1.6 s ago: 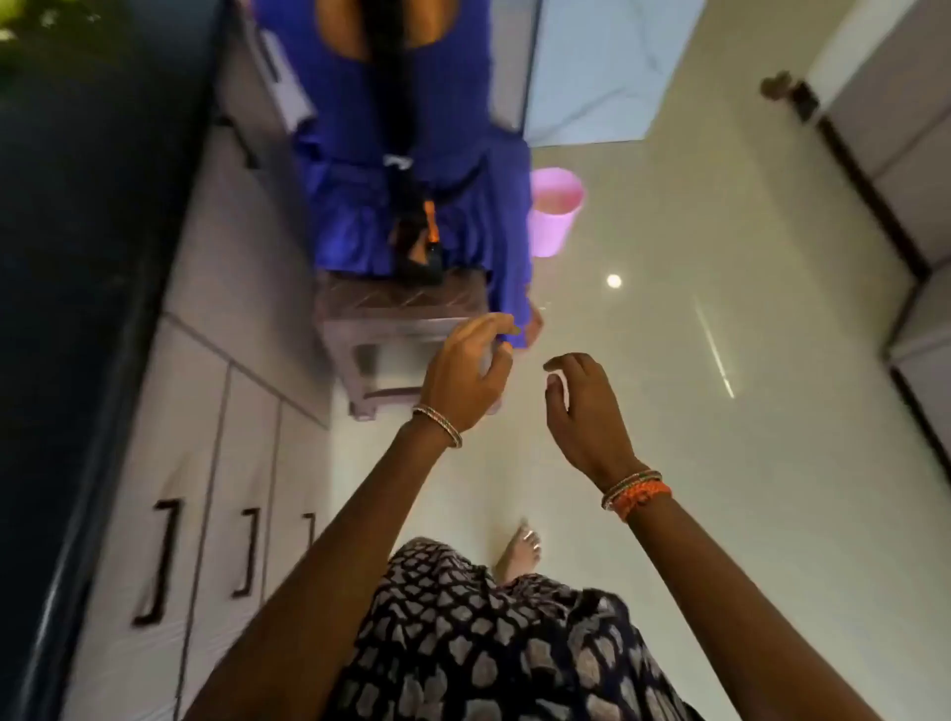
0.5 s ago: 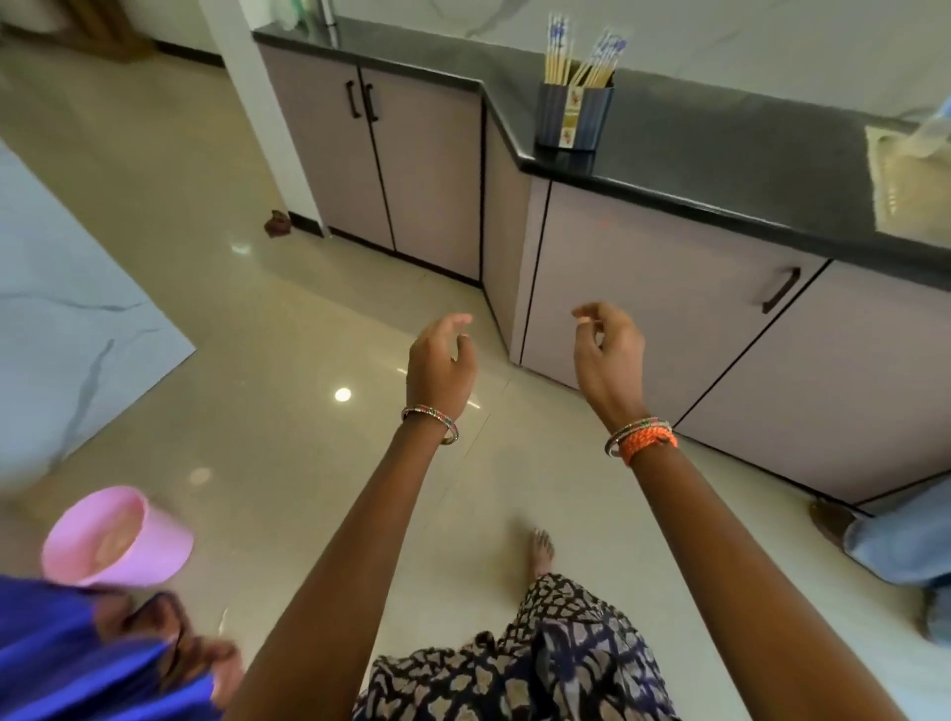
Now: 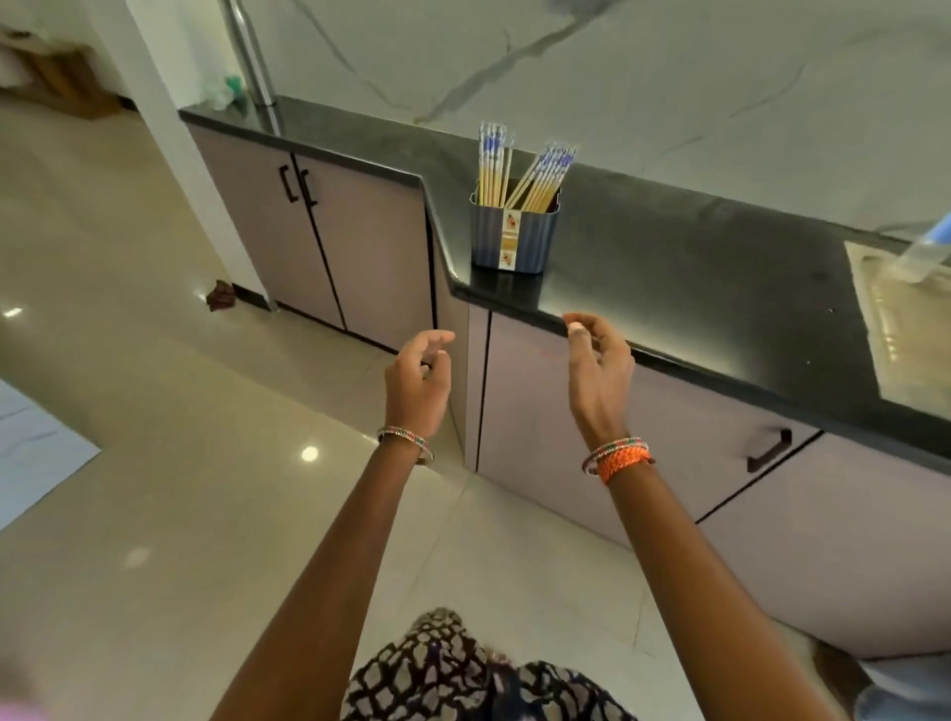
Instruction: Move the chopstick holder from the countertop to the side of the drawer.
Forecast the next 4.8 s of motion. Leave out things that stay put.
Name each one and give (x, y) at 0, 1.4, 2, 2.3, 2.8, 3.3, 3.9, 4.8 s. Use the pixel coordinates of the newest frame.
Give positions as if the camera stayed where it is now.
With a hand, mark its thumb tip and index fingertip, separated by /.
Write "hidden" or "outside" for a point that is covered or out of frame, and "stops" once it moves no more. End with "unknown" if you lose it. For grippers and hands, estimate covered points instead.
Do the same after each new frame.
dark ribbed chopstick holder: (513, 235) (501, 210) (383, 285) (278, 487) outside hidden hidden hidden
bunch of blue-patterned wooden chopsticks: (492, 166) (467, 149) (325, 235) (153, 504) hidden hidden hidden hidden
left hand: (438, 350)/(450, 334) (452, 193)/(470, 184) (307, 291)/(325, 256) (163, 581)/(179, 506) unknown
right hand: (578, 325)/(561, 319) (537, 168)/(518, 175) (387, 219)/(365, 243) (240, 401)/(244, 427) outside unknown

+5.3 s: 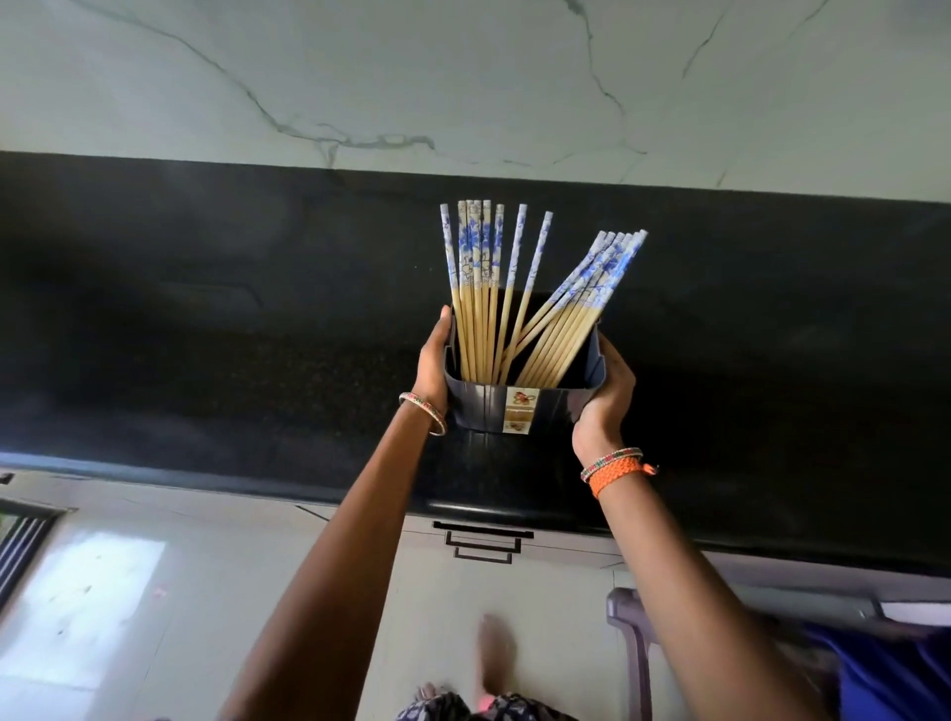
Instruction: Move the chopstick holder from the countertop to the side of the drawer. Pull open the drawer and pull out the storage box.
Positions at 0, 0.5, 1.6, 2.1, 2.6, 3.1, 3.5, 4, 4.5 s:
kitchen drawer with black handle: (483, 531) (483, 531) (491, 543) (475, 611) outside outside outside stops
clear slotted storage box: hidden hidden hidden hidden outside outside outside (466, 574) (465, 703)
left hand: (449, 314)/(485, 319) (378, 449)/(418, 467) (433, 573)/(441, 531) (435, 634)/(444, 633) outside outside outside (397, 563)/(416, 534) (381, 684)/(389, 673)
right hand: (593, 348)/(577, 329) (495, 540)/(479, 545) (457, 569)/(459, 564) (486, 685)/(467, 662) outside outside outside (547, 586)/(532, 572) outside

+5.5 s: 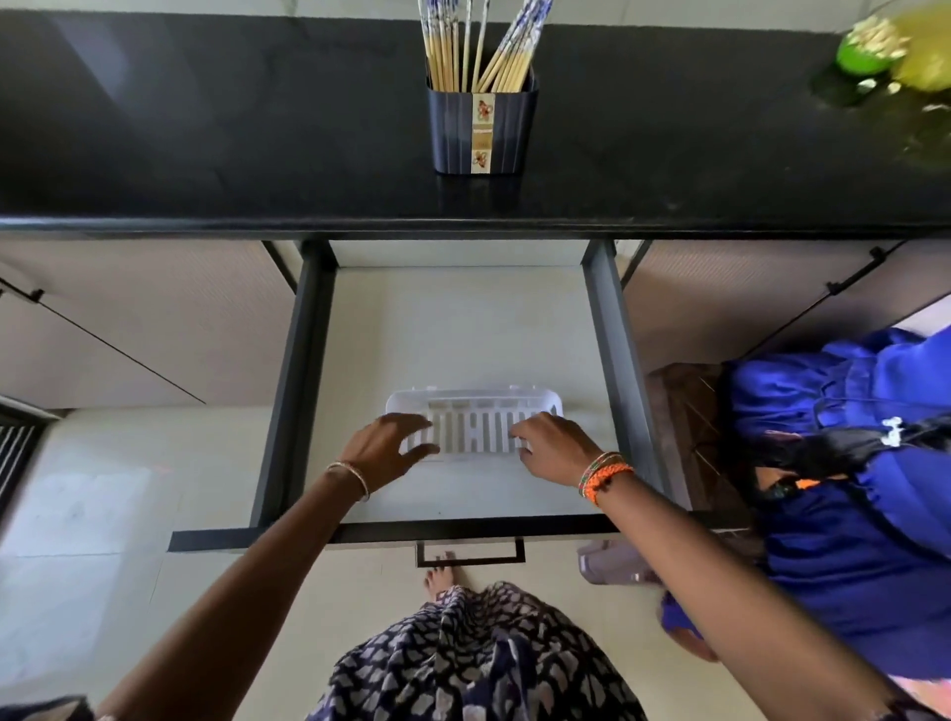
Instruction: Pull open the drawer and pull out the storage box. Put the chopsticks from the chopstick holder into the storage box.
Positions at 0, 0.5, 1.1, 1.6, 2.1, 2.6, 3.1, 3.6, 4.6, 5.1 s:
pair of blue-patterned wooden chopsticks: hidden hidden (526, 49) (560, 5) (619, 75) (488, 410) (476, 416) (472, 413) stops
left hand: (435, 446)/(428, 422) (430, 147)/(443, 140) (450, 76)/(450, 61) (434, 74)/(443, 46) (404, 213)/(424, 199) (377, 411)/(389, 404) (380, 427)/(392, 416) (376, 426)/(392, 415) (364, 337)/(373, 320) (449, 73)/(445, 35)
right hand: (530, 442)/(523, 443) (557, 152)/(543, 147) (518, 37)/(529, 63) outside/(555, 7) (648, 68)/(654, 59) (516, 409)/(515, 406) (500, 411)/(492, 402) (486, 414)/(485, 409) (492, 313)/(491, 307) (556, 21)/(553, 35)

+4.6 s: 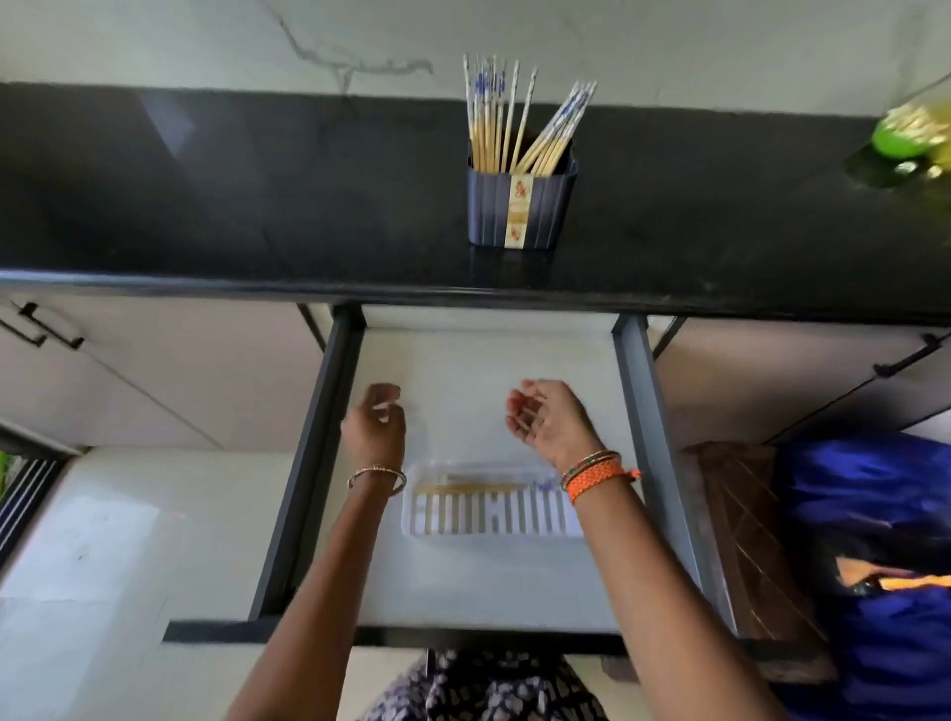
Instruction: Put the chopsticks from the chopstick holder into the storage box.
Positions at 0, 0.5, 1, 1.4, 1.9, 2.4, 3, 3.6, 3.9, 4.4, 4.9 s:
pair of blue-patterned wooden chopsticks: hidden hidden (554, 129) (610, 58) (571, 335) (514, 484) (494, 492) (493, 492) (492, 492) hidden hidden
left hand: (389, 411)/(399, 393) (490, 159)/(488, 125) (490, 169)/(494, 171) (482, 154)/(493, 135) (432, 361)/(437, 339) (413, 472)/(408, 446) (405, 480)/(410, 496) (406, 482)/(411, 497) (406, 442)/(405, 430) (482, 187)/(480, 157) (492, 182)/(492, 172)
right hand: (522, 393)/(521, 388) (595, 113)/(592, 124) (553, 117)/(558, 134) (625, 26)/(618, 38) (620, 324)/(620, 329) (546, 482)/(550, 480) (532, 494)/(533, 487) (524, 492)/(521, 483) (502, 431)/(500, 429) (608, 148)/(597, 148) (557, 125)/(561, 143)

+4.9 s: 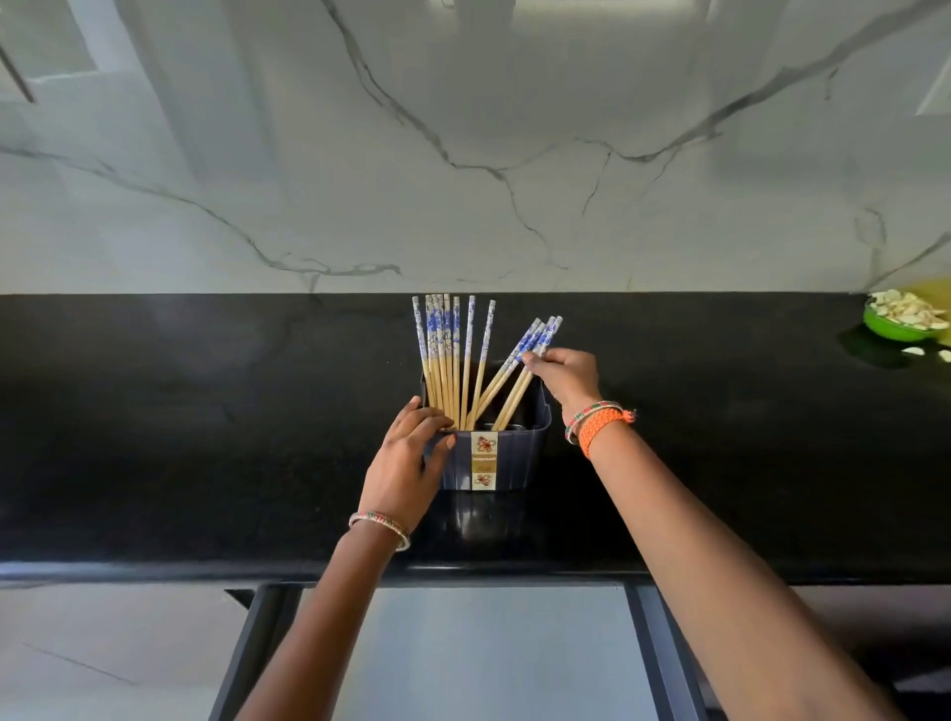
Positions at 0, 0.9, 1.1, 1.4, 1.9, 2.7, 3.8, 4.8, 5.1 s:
pair of blue-patterned wooden chopsticks: (528, 375) (539, 573) outside outside outside hidden hidden hidden hidden
pair of blue-patterned wooden chopsticks: (504, 375) (504, 375) (504, 375) (504, 375) (504, 375) (504, 375) (519, 382) outside outside
left hand: (448, 435)/(450, 418) (370, 629)/(386, 601) outside outside outside (395, 620)/(370, 552) (416, 454)/(432, 427) outside outside
right hand: (524, 357)/(531, 370) (586, 538)/(582, 552) outside outside outside (532, 624)/(509, 624) (562, 329)/(560, 330) outside outside

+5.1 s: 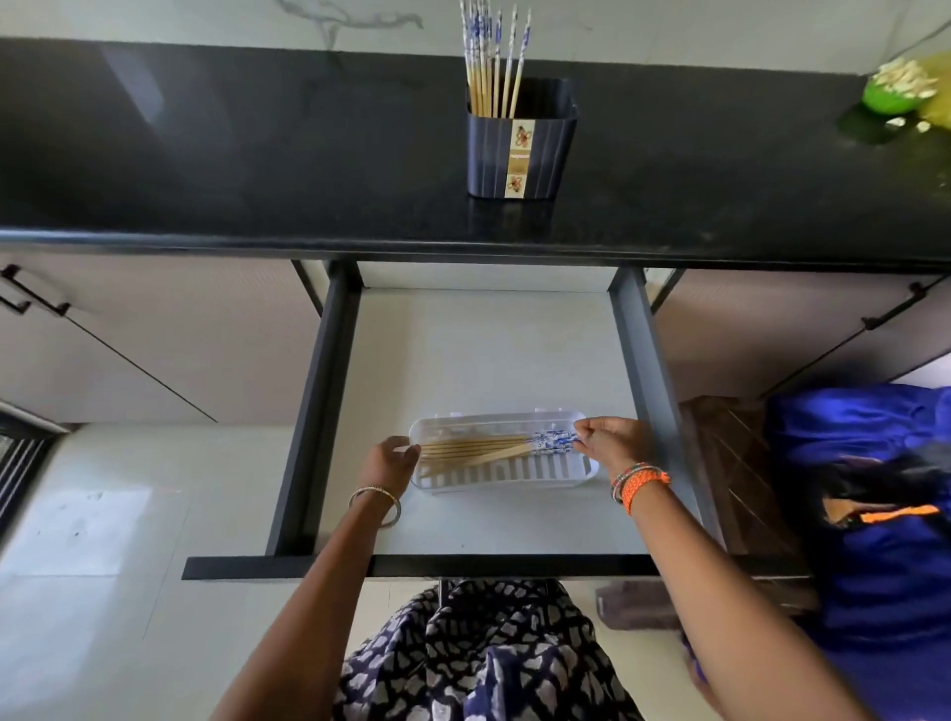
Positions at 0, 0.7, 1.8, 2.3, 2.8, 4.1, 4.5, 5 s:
pair of blue-patterned wooden chopsticks: (502, 452) (493, 474) hidden hidden hidden hidden hidden hidden
pair of blue-patterned wooden chopsticks: (514, 68) (514, 68) (514, 68) (514, 68) (514, 68) (525, 376) (503, 433) (496, 440)
left hand: (416, 449)/(411, 447) (416, 453)/(412, 446) (417, 447)/(417, 447) (421, 308)/(421, 299) (484, 99)/(482, 77) (406, 378)/(414, 368) (418, 445)/(418, 429) (418, 448)/(419, 429)
right hand: (577, 438)/(574, 430) (537, 445)/(513, 433) (524, 444)/(498, 442) (523, 285)/(505, 286) (553, 48)/(555, 75) (569, 371)/(572, 368) (542, 422)/(541, 422) (529, 427)/(522, 427)

